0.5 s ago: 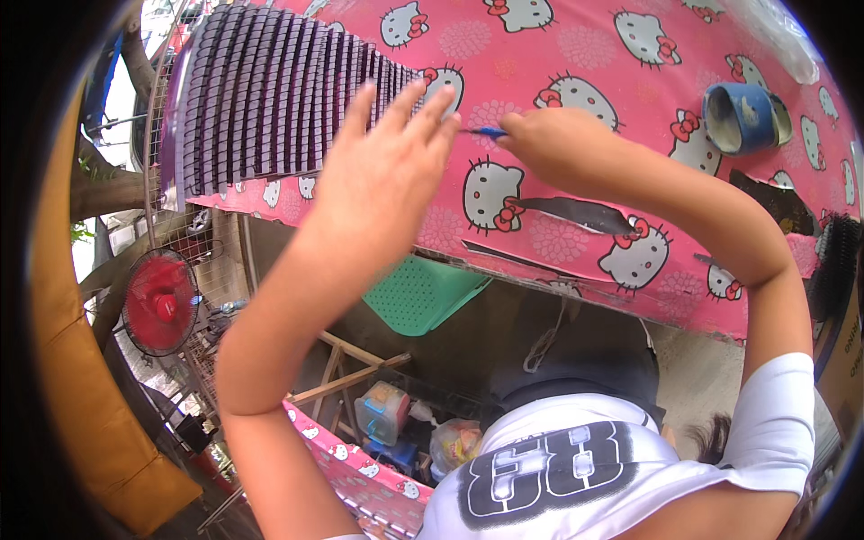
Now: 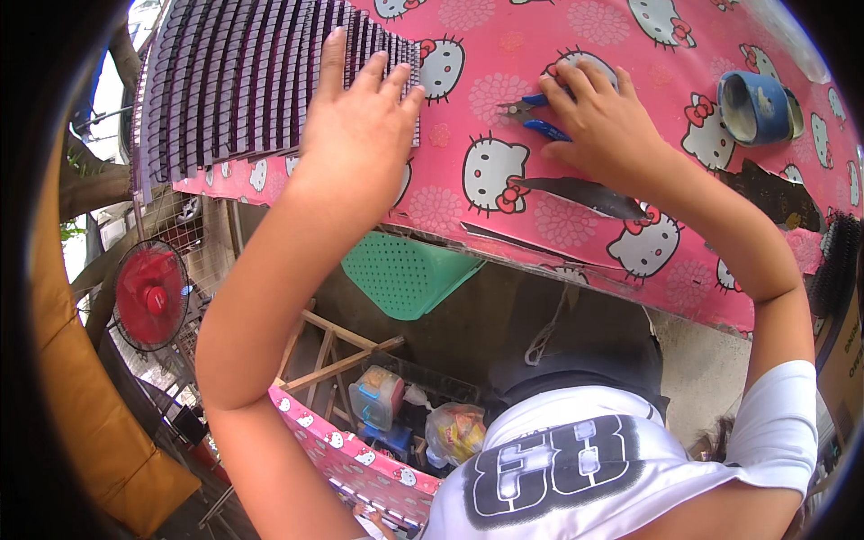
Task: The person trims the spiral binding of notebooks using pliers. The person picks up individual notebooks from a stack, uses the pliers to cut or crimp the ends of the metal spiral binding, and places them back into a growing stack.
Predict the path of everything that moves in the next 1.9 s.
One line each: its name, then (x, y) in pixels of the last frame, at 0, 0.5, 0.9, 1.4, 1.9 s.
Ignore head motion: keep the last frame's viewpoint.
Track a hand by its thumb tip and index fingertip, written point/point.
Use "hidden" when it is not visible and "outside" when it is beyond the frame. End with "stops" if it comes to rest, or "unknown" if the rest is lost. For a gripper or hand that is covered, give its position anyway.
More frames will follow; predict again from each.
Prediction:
blue-handled pliers: (529, 113) (447, 135) (435, 137) (447, 131) (436, 134)
left hand: (378, 137)/(410, 84) (363, 125)/(407, 106) (364, 124)/(409, 102) (374, 142)/(407, 115) (379, 128)/(395, 126)
right hand: (555, 128)/(548, 79) (465, 146)/(465, 113) (446, 150)/(446, 118) (466, 142)/(455, 107) (455, 143)/(442, 112)

